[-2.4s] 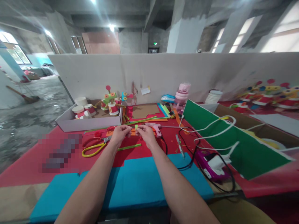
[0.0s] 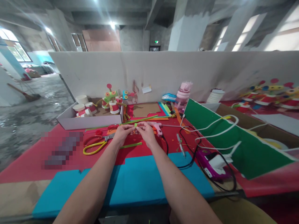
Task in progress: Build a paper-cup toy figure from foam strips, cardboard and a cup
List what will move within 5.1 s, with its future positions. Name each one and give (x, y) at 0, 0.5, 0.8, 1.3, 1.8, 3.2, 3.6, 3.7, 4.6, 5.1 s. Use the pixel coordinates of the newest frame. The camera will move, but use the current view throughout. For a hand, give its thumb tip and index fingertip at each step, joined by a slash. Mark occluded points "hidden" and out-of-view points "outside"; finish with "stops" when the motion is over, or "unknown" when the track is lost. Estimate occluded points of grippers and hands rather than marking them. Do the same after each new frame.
small green foam piece: (136, 125) (135, 125) (135, 124) (132, 124) (129, 123) (126, 124) stops
pink hot glue gun: (156, 126) (156, 126) (156, 126) (155, 125) (147, 118) (139, 123) stops
left hand: (136, 128)/(136, 127) (136, 128)/(135, 128) (135, 127)/(133, 127) (133, 127)/(131, 127) (131, 126)/(129, 126) (128, 125)/(125, 126) stops
right hand: (136, 126)/(138, 125) (135, 128)/(137, 127) (142, 122)/(141, 125) (157, 130)/(159, 127) (150, 118)/(147, 121) (137, 127)/(138, 127) (137, 127)/(138, 128) (137, 127)/(137, 128) (137, 127)/(137, 124) (137, 127)/(136, 124)

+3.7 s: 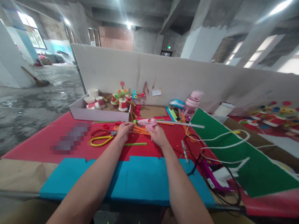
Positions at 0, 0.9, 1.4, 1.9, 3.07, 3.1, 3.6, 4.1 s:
pink hot glue gun: (149, 123) (149, 123) (149, 123) (149, 123) (152, 124) (152, 124) (162, 126) (161, 128)
right hand: (146, 127)/(146, 128) (146, 126)/(146, 124) (146, 127)/(145, 124) (146, 127)/(145, 124) (149, 125)/(149, 130) (149, 125)/(149, 130) (158, 127)/(160, 133) (160, 128)/(165, 132)

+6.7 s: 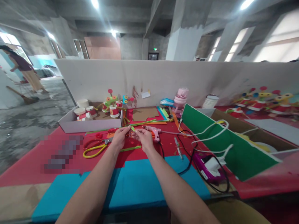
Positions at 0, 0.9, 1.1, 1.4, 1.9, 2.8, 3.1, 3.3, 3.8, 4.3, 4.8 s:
left hand: (131, 126)/(132, 130) (135, 129)/(135, 128) (135, 129)/(135, 129) (136, 130)/(138, 130) (136, 132)/(139, 131) (136, 132)/(136, 132) (136, 131)/(135, 131) (136, 131)/(136, 131) (136, 129)/(135, 130) (138, 131)/(137, 130) (137, 131)/(135, 130)

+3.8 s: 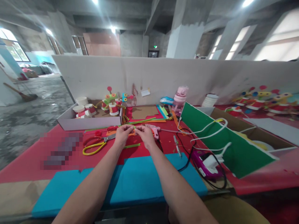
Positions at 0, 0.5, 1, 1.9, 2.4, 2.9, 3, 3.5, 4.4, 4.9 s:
left hand: (135, 127)/(134, 127) (137, 129)/(136, 128) (136, 129)/(134, 128) (133, 126)/(133, 127) (133, 127)/(133, 128) (133, 129)/(134, 126) (133, 130)/(135, 126) (131, 129)/(131, 129) (128, 116)/(128, 116) (140, 153)/(138, 156)
right hand: (135, 128)/(135, 129) (136, 126)/(138, 129) (135, 127)/(136, 129) (135, 128)/(134, 125) (136, 131)/(133, 129) (139, 124)/(135, 128) (136, 126)/(134, 128) (132, 133)/(132, 129) (148, 128)/(145, 126) (154, 136)/(157, 139)

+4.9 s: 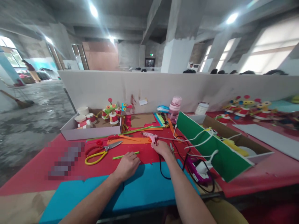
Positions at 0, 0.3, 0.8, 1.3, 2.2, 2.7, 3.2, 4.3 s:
brown cardboard sheet: (143, 119) (143, 119) (143, 119) (143, 119) (144, 118) (145, 109) (148, 136) (144, 163)
left hand: (139, 161)/(137, 164) (139, 161)/(137, 164) (139, 160)/(138, 164) (138, 158)/(136, 162) (138, 127)/(139, 125) (136, 112)/(138, 111) (122, 154)/(125, 146) unknown
right hand: (152, 144)/(155, 146) (152, 142)/(156, 143) (154, 134)/(158, 136) unknown

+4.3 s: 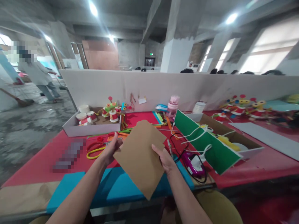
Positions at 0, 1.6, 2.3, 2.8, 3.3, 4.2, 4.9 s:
brown cardboard sheet: (143, 157) (142, 140) (154, 128) (168, 121) (159, 118) (156, 119) (156, 119)
yellow-handled scissors: (98, 151) (98, 151) (104, 148) (133, 137) (134, 140) stops
right hand: (153, 145)/(151, 139) (144, 152)/(141, 152) (141, 134)/(141, 140) (151, 125)/(150, 128) (146, 126)/(145, 126) stops

